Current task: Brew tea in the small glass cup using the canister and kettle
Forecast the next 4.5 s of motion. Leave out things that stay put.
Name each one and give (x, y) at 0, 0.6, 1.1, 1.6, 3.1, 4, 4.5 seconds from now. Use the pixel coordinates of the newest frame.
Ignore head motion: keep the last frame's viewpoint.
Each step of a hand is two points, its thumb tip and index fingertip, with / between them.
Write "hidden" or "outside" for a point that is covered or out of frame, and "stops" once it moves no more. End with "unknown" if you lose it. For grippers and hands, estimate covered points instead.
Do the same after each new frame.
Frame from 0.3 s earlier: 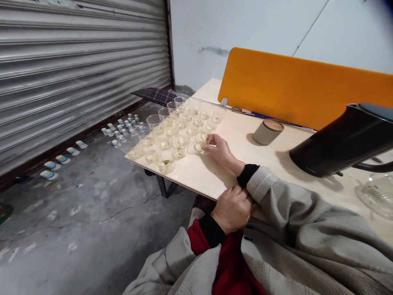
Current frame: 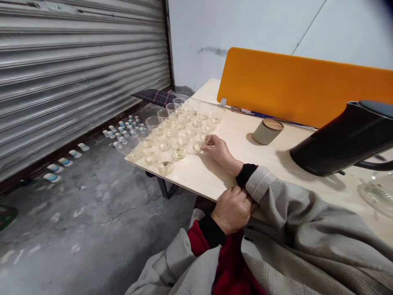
left hand: (254, 204)/(249, 203) (252, 200)/(251, 192) (261, 190)/(254, 192) (268, 193)/(264, 186) (269, 194)/(266, 187) (269, 194)/(264, 187) (272, 195)/(266, 186)
right hand: (200, 147)/(206, 142) (244, 162)/(243, 151) outside outside outside outside unknown

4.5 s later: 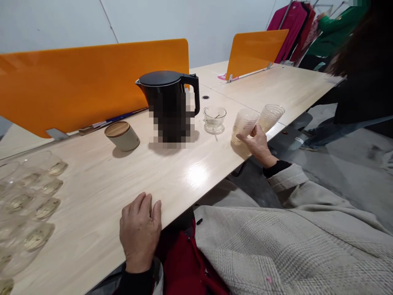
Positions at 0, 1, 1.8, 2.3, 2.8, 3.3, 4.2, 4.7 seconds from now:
clear plastic cup: hidden (247, 115) (147, 163) (139, 172) (139, 172) (136, 173) stops

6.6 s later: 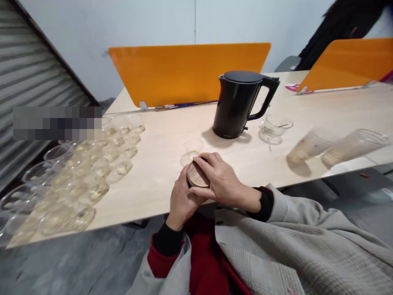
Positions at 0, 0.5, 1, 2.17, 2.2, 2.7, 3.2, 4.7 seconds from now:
round wooden lid: (198, 174) (200, 171) (232, 140) (232, 152) stops
long gold spoon: (279, 126) (279, 126) (279, 126) (275, 128) (275, 126) (283, 139) (222, 168) (214, 157)
left hand: (210, 189)/(191, 163) (207, 187)/(192, 163) (210, 189)/(191, 166) (208, 188)/(191, 165) (209, 188)/(191, 165) (214, 192)/(191, 165) (216, 194)/(193, 166) (218, 196)/(193, 166)
right hand: (187, 193)/(188, 161) (189, 185)/(190, 159) (224, 145)/(227, 132) (283, 119)/(279, 122) (285, 119)/(281, 121) (312, 149)/(306, 144) (238, 169)/(233, 174) (229, 144)/(228, 150)

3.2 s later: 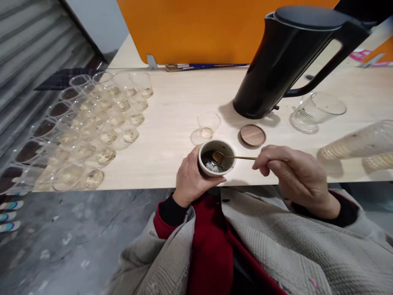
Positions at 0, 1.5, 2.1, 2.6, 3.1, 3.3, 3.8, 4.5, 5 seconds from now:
long gold spoon: (247, 158) (238, 143) (238, 114) (228, 121) (249, 110) (309, 103) (318, 107) (327, 111) (327, 111)
right hand: (266, 163)/(259, 168) (261, 127)/(257, 135) (263, 108)/(251, 115) (232, 123)/(225, 129) (278, 104)/(267, 110) (351, 104)/(339, 109) unknown

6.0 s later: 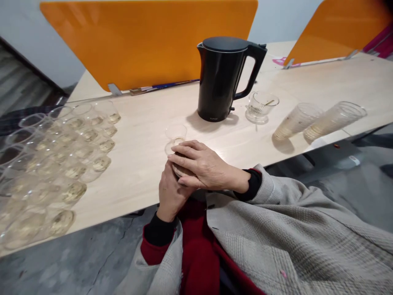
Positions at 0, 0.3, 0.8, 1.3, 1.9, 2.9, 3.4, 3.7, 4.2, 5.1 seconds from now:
clear plastic cup: (176, 135) (176, 135) (176, 135) (176, 135) (176, 135) (178, 137) (179, 143) stops
grey ceramic tea canister: (181, 170) (190, 170) (191, 105) (169, 108) stops
round wooden lid: (182, 162) (191, 165) (196, 89) (168, 97) stops
black electric kettle: (220, 79) (220, 79) (220, 79) (220, 79) (220, 79) (220, 79) (220, 79) (220, 79) (221, 83) (242, 117)
left hand: (196, 176)/(175, 157) (202, 182)/(178, 156) (203, 183)/(188, 161) (201, 182)/(189, 162) (199, 180)/(190, 164) (191, 175)/(187, 165) (180, 171)/(178, 164) (180, 172)/(178, 164) (182, 171)/(181, 164) (231, 150)/(209, 128)
right hand: (177, 185)/(167, 161) (188, 189)/(178, 151) (191, 111)/(186, 79) (167, 110)/(161, 94) (169, 112)/(162, 97) (173, 148)/(164, 127) (175, 155)/(166, 132) (220, 105)/(217, 94) (258, 59)/(256, 65) (295, 94)/(299, 108)

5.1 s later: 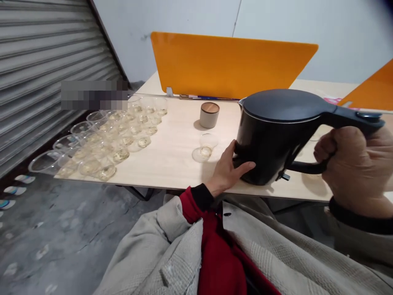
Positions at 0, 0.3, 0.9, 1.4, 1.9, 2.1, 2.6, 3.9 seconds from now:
black electric kettle: (275, 137) (271, 146) (264, 155) (260, 153) (271, 144) (270, 132) (256, 108) hidden
left hand: (255, 163)/(239, 139) (266, 174)/(250, 155) (262, 174)/(248, 161) (258, 171)/(245, 161) (262, 169)/(246, 150) (256, 172)/(242, 146) (214, 174)/(213, 158) (191, 156)/(189, 147)

